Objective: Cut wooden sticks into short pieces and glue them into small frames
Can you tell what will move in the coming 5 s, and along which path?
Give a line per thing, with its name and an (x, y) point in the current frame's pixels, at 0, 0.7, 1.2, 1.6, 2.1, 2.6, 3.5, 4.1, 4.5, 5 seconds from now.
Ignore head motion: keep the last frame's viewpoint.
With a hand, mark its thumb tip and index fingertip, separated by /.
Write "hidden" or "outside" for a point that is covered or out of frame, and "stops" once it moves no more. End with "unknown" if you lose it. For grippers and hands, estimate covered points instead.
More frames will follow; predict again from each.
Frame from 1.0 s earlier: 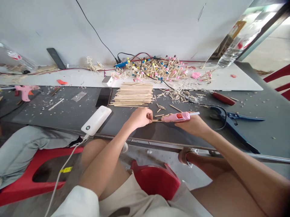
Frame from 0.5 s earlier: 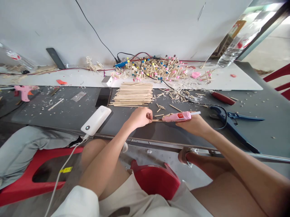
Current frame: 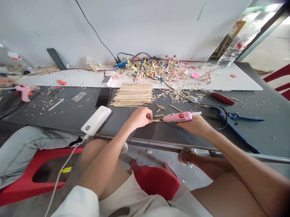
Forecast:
pink hot glue gun: (181, 118) (182, 118) (186, 117) (196, 102) (205, 87) (201, 87) (199, 90) stops
left hand: (150, 122)/(151, 122) (150, 122)/(151, 121) (150, 122)/(152, 121) (150, 117)/(151, 118) (157, 113)/(156, 115) (156, 114)/(155, 116) (154, 115)/(156, 117) (153, 116)/(155, 118) (149, 110)/(149, 114) (149, 111)/(150, 115)

